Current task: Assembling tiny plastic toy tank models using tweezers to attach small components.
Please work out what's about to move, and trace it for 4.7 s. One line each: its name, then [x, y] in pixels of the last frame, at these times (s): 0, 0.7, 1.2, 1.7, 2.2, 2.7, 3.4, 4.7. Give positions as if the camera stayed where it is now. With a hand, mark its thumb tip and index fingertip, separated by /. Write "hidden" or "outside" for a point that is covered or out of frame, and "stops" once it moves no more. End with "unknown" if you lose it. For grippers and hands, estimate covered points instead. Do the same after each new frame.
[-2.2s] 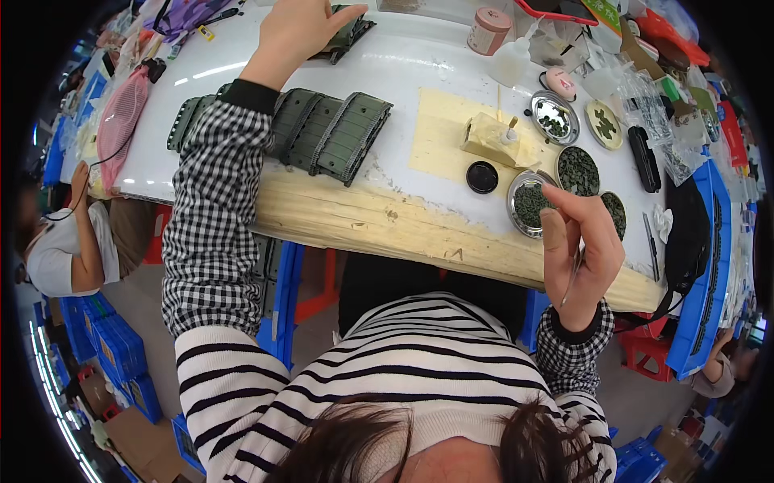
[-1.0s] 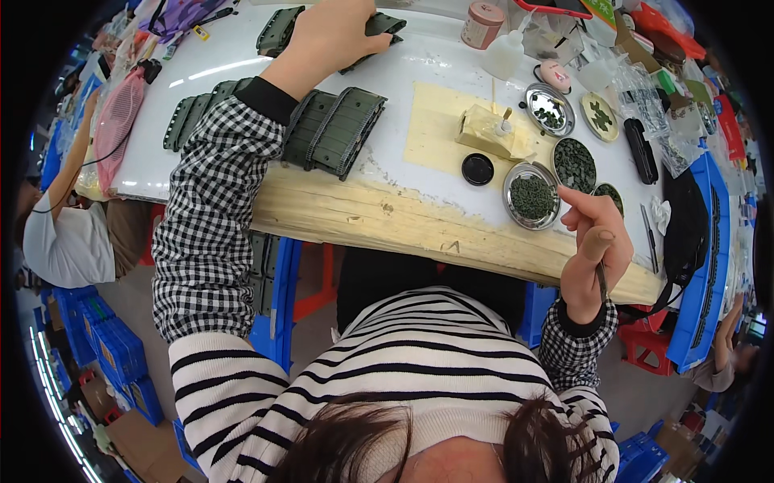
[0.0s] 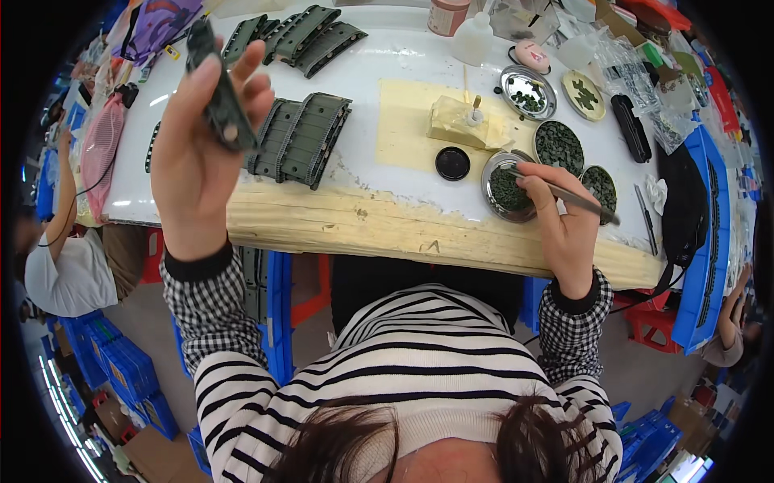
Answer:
green toy tank hull: [220, 87] [412, 223] [433, 228] [431, 228] [432, 228] [432, 227] [385, 206] [396, 194]
metal tweezers: [562, 194] [564, 208] [534, 242] [523, 233] [518, 235] [520, 230] [531, 182] [536, 256]
left hand: [195, 68]/[241, 42] [412, 202]/[426, 199] [432, 190]/[447, 211] [411, 173]/[437, 203] [413, 171]/[444, 201] [415, 170]/[446, 200] [384, 194]/[383, 145] [393, 188]/[387, 148]
right hand: [529, 183]/[526, 167] [522, 191]/[511, 179] [465, 237]/[460, 207] [472, 230]/[465, 199] [459, 239]/[453, 196] [464, 229]/[455, 196] [496, 167]/[482, 166] [497, 246]/[479, 226]

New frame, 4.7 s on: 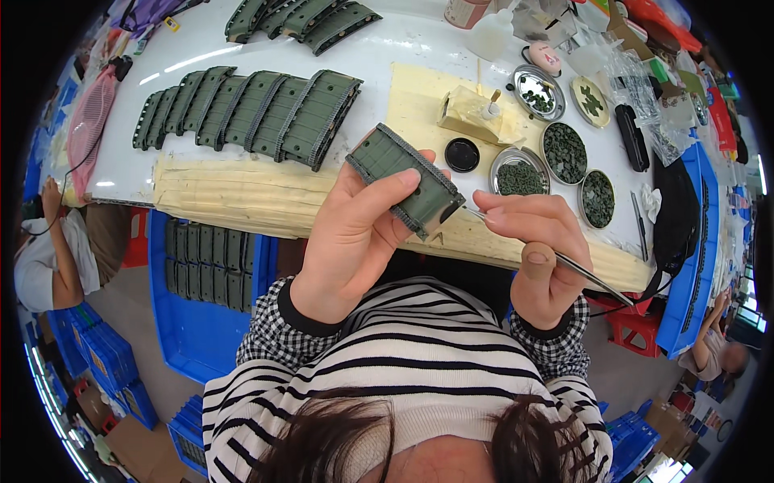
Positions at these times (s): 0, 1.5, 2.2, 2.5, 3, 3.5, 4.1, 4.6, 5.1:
green toy tank hull: [405, 181] [400, 181] [406, 185] [410, 187] [413, 188] [407, 186] [400, 184] [416, 190] [427, 192]
metal tweezers: [550, 254] [524, 263] [529, 263] [529, 269] [527, 274] [525, 273] [574, 192] [567, 181] [569, 180]
right hand: [512, 242]/[495, 220] [470, 235]/[469, 214] [483, 246]/[480, 216] [484, 242]/[480, 215] [485, 242]/[483, 217] [485, 242]/[482, 216] [544, 172]/[536, 170] [535, 163]/[533, 158] [537, 160]/[531, 154]

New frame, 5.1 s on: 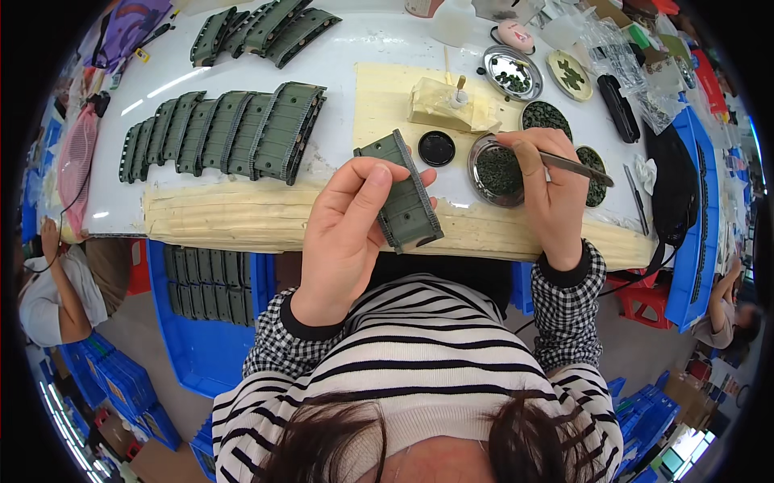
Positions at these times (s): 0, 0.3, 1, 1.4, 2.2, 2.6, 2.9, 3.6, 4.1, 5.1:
green toy tank hull: [400, 192] [423, 195] [430, 211] [432, 211] [390, 183] [377, 189] [361, 188] [381, 176] stops
metal tweezers: [553, 161] [534, 198] [524, 209] [522, 212] [539, 169] [513, 162] [515, 162] [515, 235] [512, 233] [513, 258]
left hand: [374, 167]/[403, 177] [409, 172]/[426, 183] [408, 170]/[425, 197] [409, 167]/[428, 196] [400, 187]/[376, 123] [378, 185]/[379, 139] [359, 178]/[368, 144] [362, 166]/[382, 140] stops
right hand: [516, 144]/[509, 138] [473, 188]/[464, 177] [461, 212]/[450, 192] [461, 214]/[448, 192] [503, 147]/[482, 147] [467, 152]/[463, 146] [475, 152]/[466, 145] [470, 229]/[448, 209] [463, 223]/[445, 208] [456, 246]/[442, 222]

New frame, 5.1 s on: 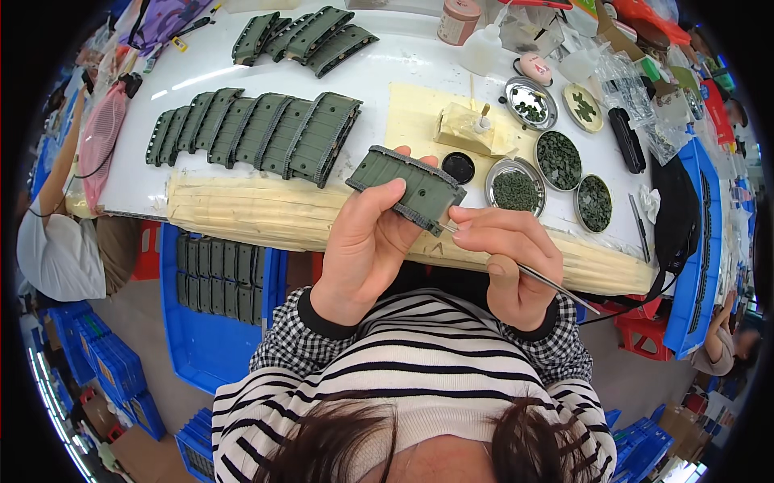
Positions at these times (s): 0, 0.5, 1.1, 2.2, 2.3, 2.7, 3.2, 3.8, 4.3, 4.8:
green toy tank hull: [406, 188] [409, 192] [412, 191] [407, 168] [413, 171] [463, 219] [455, 286] [431, 262] [360, 132] [367, 6]
metal tweezers: [522, 268] [519, 290] [524, 287] [548, 291] [545, 263] [543, 252] [529, 264] [618, 206] [589, 177] [605, 174]
left hand: [391, 181]/[407, 152] [391, 186]/[409, 151] [391, 186]/[410, 148] [344, 153]/[421, 157] [346, 156]/[418, 158] [395, 205]/[433, 179] [456, 299]/[478, 230] [436, 271]/[451, 225] [378, 122]/[391, 79] [388, 2]/outside
right hand: [471, 255]/[461, 232] [462, 284]/[458, 251] [475, 296]/[470, 247] [518, 275]/[503, 240] [517, 256]/[511, 226] [458, 256]/[531, 220] [473, 316]/[510, 258] [609, 156]/[589, 142] [576, 157]/[575, 147] [590, 150]/[588, 145]

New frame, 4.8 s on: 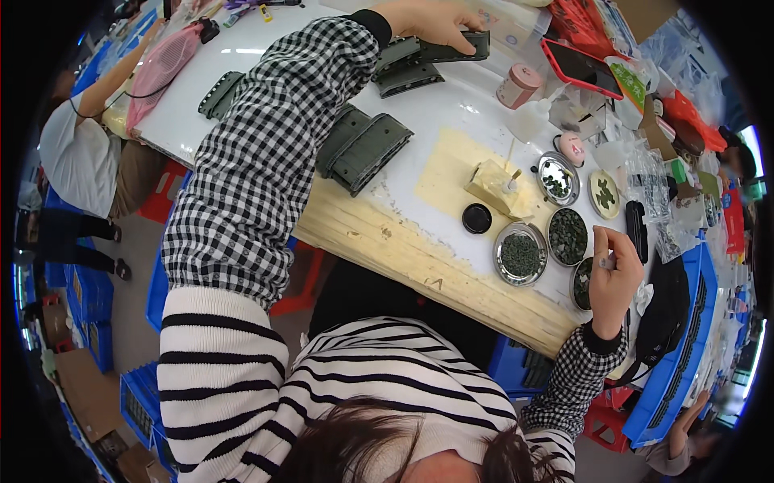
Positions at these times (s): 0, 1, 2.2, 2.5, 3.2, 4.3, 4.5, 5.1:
green toy tank hull: [450, 47] [451, 29] [191, 98] [185, 98] [433, 273] [445, 256] stops
metal tweezers: [608, 261] [609, 270] [620, 280] [606, 271] [575, 251] [562, 315] [538, 316] [527, 318]
clear plastic bag of small brown parts: [477, 31] [500, 24] [190, 138] [195, 122] [214, 92] hidden hidden hidden
left hand: [469, 50]/[476, 33] [456, 34]/[460, 25] [196, 88]/[190, 87] [189, 84]/[181, 80] [439, 266]/[459, 242] [449, 253]/[464, 223] [452, 255]/[465, 219] [449, 267]/[463, 229]
right hand: [601, 236]/[601, 231] [602, 238]/[603, 237] [614, 244]/[613, 241] [613, 251]/[612, 249] [570, 245]/[571, 232] [536, 259]/[537, 246] [508, 259]/[510, 238] [503, 259]/[505, 244]

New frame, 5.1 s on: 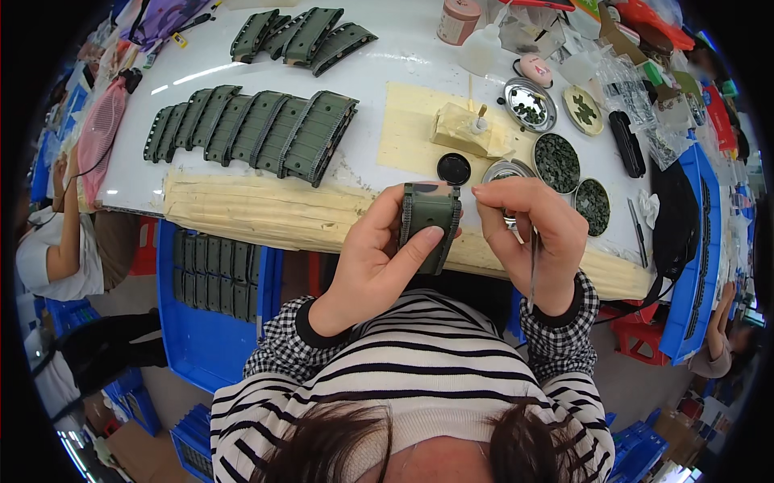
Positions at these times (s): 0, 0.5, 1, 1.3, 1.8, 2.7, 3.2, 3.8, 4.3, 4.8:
green toy tank hull: [429, 227] [431, 231] [436, 241] [428, 238] [430, 231] [439, 236] [446, 241] [437, 245] stops
metal tweezers: [533, 266] [544, 255] [518, 293] [500, 302] [499, 272] [509, 290] [517, 292] [602, 219] [598, 217] [595, 218]
left hand: [433, 233]/[437, 186] [434, 234]/[434, 179] [439, 222]/[455, 220] [434, 220]/[446, 230] [433, 234]/[383, 144] [447, 246]/[435, 176] [452, 248]/[446, 183] [449, 240]/[445, 184] [445, 239]/[442, 179] [442, 239]/[432, 172]
right hand: [489, 208]/[486, 192] [487, 210]/[485, 192] [468, 233]/[464, 216] [462, 241]/[461, 219] [481, 214]/[482, 196] [473, 231]/[479, 206] [486, 230]/[497, 208] [587, 201]/[589, 193] [593, 204]/[596, 198] [589, 202]/[593, 199]

